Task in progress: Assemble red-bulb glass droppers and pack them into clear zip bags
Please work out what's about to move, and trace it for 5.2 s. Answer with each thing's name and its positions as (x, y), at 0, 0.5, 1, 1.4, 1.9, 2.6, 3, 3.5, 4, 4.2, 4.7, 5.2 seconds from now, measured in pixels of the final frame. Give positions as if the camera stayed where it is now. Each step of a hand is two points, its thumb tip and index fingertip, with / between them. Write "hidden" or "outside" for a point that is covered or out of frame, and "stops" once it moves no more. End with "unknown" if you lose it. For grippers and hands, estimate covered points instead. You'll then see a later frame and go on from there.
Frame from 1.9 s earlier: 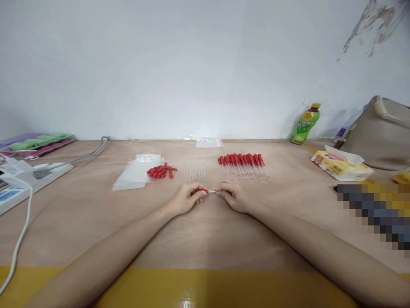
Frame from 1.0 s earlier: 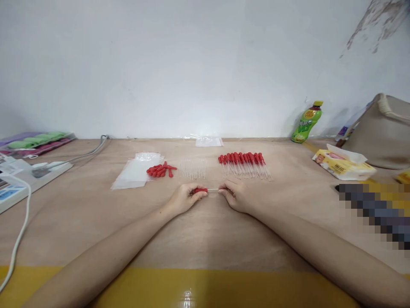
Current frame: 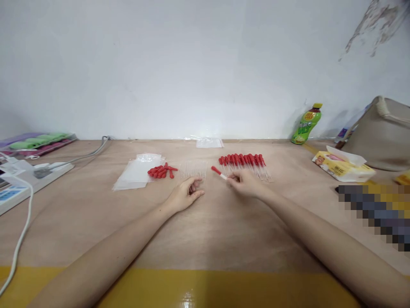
red rubber bulb: hidden hidden hidden hidden hidden hidden hidden hidden (192, 173) (201, 188) (201, 187) (202, 193)
clear glass dropper tube: hidden hidden hidden hidden hidden hidden hidden hidden (221, 187) (219, 189) (214, 188) (213, 192)
pile of red rubber bulbs: (161, 171) (161, 171) (161, 171) (164, 169) (176, 169) stops
left hand: (203, 192)/(203, 182) (203, 191)/(204, 190) (187, 174)/(184, 169) (177, 167)/(172, 167) (184, 167)/(183, 168) (190, 155)/(190, 158) (198, 157)/(196, 162) (189, 173)/(189, 172) (195, 174)/(194, 174) (204, 190)/(205, 186) (205, 190)/(204, 192) (205, 194)/(206, 196)
right hand: (229, 180)/(229, 185) (229, 164)/(231, 170) (214, 168)/(217, 171) (208, 169)/(210, 171) (216, 170)/(217, 173) (222, 179)/(222, 179) (220, 178)/(221, 180) (222, 182)/(221, 180) (229, 189)/(225, 182) (228, 189)/(225, 184) (221, 191)/(214, 189) (218, 192)/(215, 195)

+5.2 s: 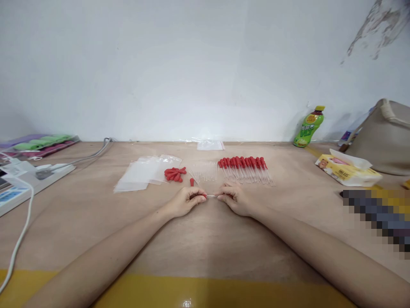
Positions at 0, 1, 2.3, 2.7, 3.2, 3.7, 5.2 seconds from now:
red rubber bulb: (203, 197) (202, 198) (200, 197) (214, 175) hidden hidden hidden
clear glass dropper tube: (214, 196) (215, 198) (214, 198) (223, 186) hidden hidden hidden
left hand: (206, 198)/(207, 200) (208, 202)/(208, 201) (206, 200)/(208, 198) (199, 190)/(201, 180) (193, 184)/(188, 180) (194, 185)/(191, 179) (198, 188)/(199, 181)
right hand: (219, 196)/(216, 199) (219, 196)/(221, 202) (215, 195)/(218, 205) (226, 186)/(226, 194) (235, 165)/(238, 173) (200, 180)/(206, 184) (216, 191)/(217, 192)

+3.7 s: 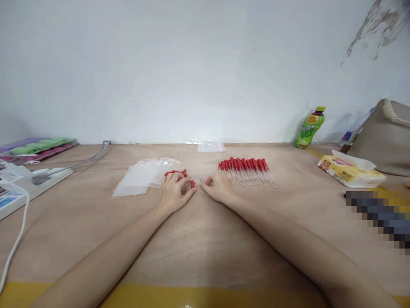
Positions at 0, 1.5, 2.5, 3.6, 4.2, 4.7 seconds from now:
red rubber bulb: (192, 184) (195, 190) (199, 192) (202, 199) (200, 198) (203, 195)
left hand: (195, 188)/(191, 182) (199, 191)/(200, 184) (201, 195)/(203, 192) (206, 201)/(207, 198) (207, 201)/(207, 198) (205, 198)/(206, 186)
right hand: (201, 183)/(207, 187) (218, 194)/(218, 196) (218, 194)/(213, 196) (218, 197)/(218, 203) (217, 196)/(219, 203) (221, 199)/(224, 205)

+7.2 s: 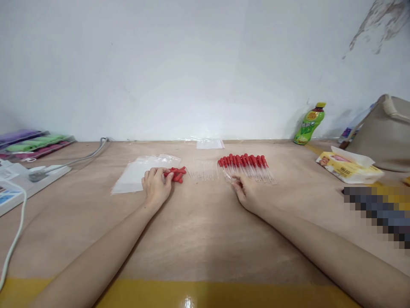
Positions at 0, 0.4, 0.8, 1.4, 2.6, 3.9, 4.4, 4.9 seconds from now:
red rubber bulb: (167, 174) (197, 191) (200, 187) (203, 191) (202, 196) hidden hidden hidden
clear glass dropper tube: (229, 179) (223, 185) (217, 189) (216, 192) (216, 196) hidden hidden hidden
left hand: (170, 173)/(169, 174) (197, 192)/(200, 190) (203, 188)/(204, 189) (207, 194)/(208, 194) (208, 200)/(209, 196) (204, 195)/(207, 195) (196, 186)/(196, 187) (183, 177)/(176, 177)
right hand: (233, 183)/(231, 179) (231, 189)/(228, 189) (223, 191)/(222, 192) (221, 193)/(220, 196) (220, 194)/(223, 202) (244, 166)/(248, 171) (220, 167)/(222, 172) (219, 170)/(220, 171)

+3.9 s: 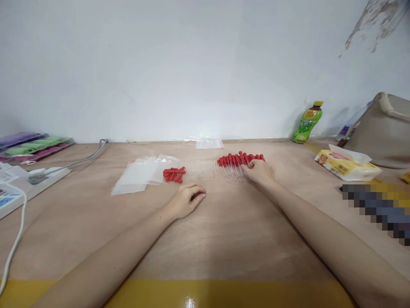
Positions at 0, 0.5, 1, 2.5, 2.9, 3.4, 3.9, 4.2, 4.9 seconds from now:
red rubber bulb: hidden hidden (175, 177) (206, 194) (208, 198) (207, 196) (207, 200) (207, 200) (258, 153)
clear glass dropper tube: hidden hidden (213, 165) (220, 194) (219, 198) (219, 195) (219, 200) (218, 200) (266, 164)
left hand: (204, 194)/(207, 195) (196, 186)/(196, 187) (183, 177)/(176, 177) (210, 197)/(212, 196) (210, 201)/(213, 201) (209, 199)/(213, 194) (211, 204)/(213, 199) (210, 204)/(213, 199) (206, 198)/(211, 194)
right hand: (244, 165)/(247, 171) (219, 166)/(222, 172) (219, 169)/(220, 171) (228, 197)/(220, 194) (229, 198)/(219, 196) (228, 198)/(222, 197) (225, 202)/(221, 204) (221, 201)/(217, 203) (261, 159)/(263, 165)

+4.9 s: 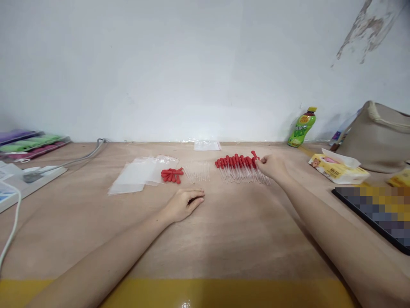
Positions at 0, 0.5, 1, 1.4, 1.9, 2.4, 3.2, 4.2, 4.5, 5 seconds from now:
clear glass dropper tube: hidden hidden hidden (209, 167) (220, 189) (221, 190) (223, 190) (216, 196) stops
left hand: (203, 199)/(208, 195) (204, 202)/(210, 193) (204, 202)/(211, 194) (202, 200)/(208, 194) (175, 172)/(177, 171) (175, 171)/(176, 173) (204, 204)/(208, 199) (205, 197)/(208, 197) (206, 199)/(209, 201) (207, 200)/(208, 196)
right hand: (257, 162)/(259, 168) (249, 166)/(250, 169) (212, 169)/(215, 170) (213, 170)/(215, 169) (230, 192)/(223, 188) (230, 192)/(223, 189) (231, 191)/(225, 191) (223, 197)/(219, 199) stops

